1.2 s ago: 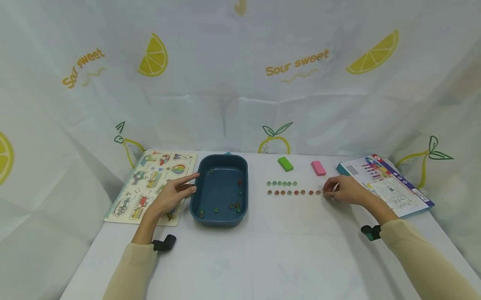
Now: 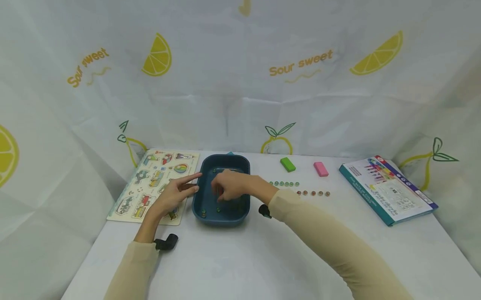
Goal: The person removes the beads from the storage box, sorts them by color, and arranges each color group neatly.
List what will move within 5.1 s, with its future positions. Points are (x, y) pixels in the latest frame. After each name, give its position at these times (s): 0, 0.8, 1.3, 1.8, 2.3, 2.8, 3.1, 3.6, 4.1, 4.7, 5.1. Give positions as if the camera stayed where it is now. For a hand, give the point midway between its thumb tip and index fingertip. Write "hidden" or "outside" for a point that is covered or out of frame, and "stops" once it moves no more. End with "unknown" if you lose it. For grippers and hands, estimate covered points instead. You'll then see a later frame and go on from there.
green glass bead: (219, 210) (238, 189) (251, 174) (304, 181) stops
green glass bead: (214, 171) (214, 171) (214, 171) (214, 171) (214, 171) (214, 171) (214, 171) (214, 170) (215, 169) (295, 173) (309, 183)
right hand: (221, 199) (217, 208) (258, 179) (309, 180) (308, 183) (249, 161) (224, 167) (218, 170) (220, 170) (301, 175) (315, 184)

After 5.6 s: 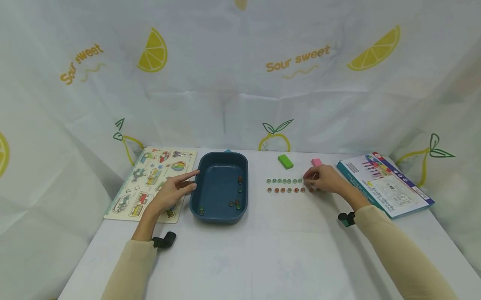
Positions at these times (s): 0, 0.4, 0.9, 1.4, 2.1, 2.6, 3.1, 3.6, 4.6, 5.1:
green glass bead: (201, 208) (201, 208) (201, 208) (201, 208) (203, 202) (204, 197) (266, 173) (313, 178) stops
right hand: (311, 181) (312, 177) (261, 165) (207, 201) (206, 207) (212, 199) (272, 176) (319, 179) (320, 176) (267, 166)

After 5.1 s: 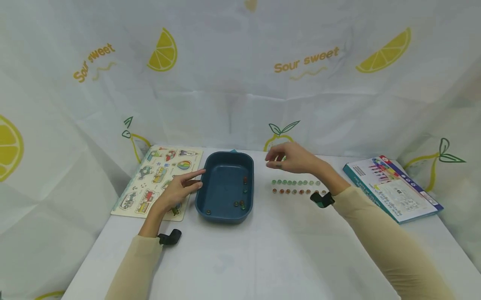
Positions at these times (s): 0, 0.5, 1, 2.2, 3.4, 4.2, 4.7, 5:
red glass bead: (208, 212) (208, 212) hidden (247, 184) (337, 193) stops
red glass bead: (236, 203) (236, 203) (236, 203) (236, 203) (236, 203) (236, 203) (236, 203) (249, 197)
right hand: (273, 166) (216, 191) (212, 212) (254, 187) (343, 195) (338, 178) (242, 188) (236, 201)

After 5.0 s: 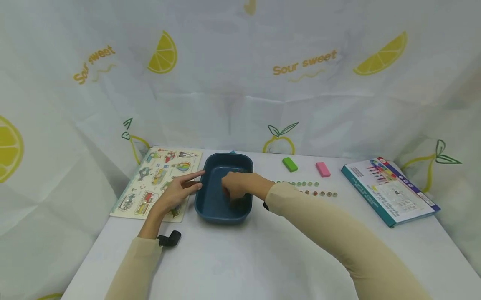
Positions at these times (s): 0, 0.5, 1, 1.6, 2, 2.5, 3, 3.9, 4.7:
red glass bead: (248, 198) (270, 187) (294, 175) (340, 192) stops
red glass bead: (241, 203) (241, 203) (241, 203) (241, 203) (241, 203) (241, 203) (241, 203) hidden (260, 177)
right hand: (235, 202) (234, 199) (300, 180) (344, 193) (345, 195) (346, 191) (275, 177) (243, 201) (264, 180)

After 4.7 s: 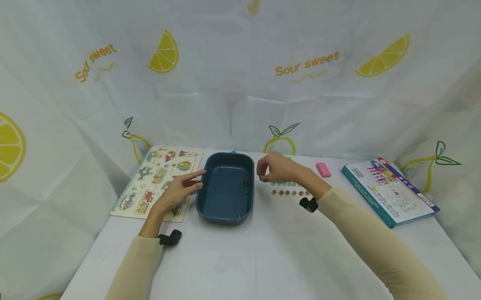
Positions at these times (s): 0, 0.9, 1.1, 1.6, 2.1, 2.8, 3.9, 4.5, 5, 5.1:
red glass bead: (261, 178) (268, 191) stops
red glass bead: (245, 182) (245, 182) (245, 182) (245, 182) hidden hidden (262, 190) stops
right hand: (265, 180) (272, 194) (272, 194) (254, 170) (244, 181) (244, 178) (267, 194) (266, 183) (237, 178) (238, 182)

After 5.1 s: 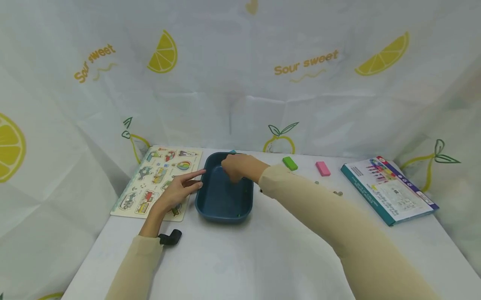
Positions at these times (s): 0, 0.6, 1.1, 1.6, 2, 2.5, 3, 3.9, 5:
red glass bead: (244, 177) (244, 177) (244, 177) (244, 177) (244, 177) (244, 177) (244, 177) hidden (258, 189)
right hand: (238, 181) (244, 187) (245, 181) (270, 178) (271, 183) (271, 183) (262, 165) (244, 171) (263, 188)

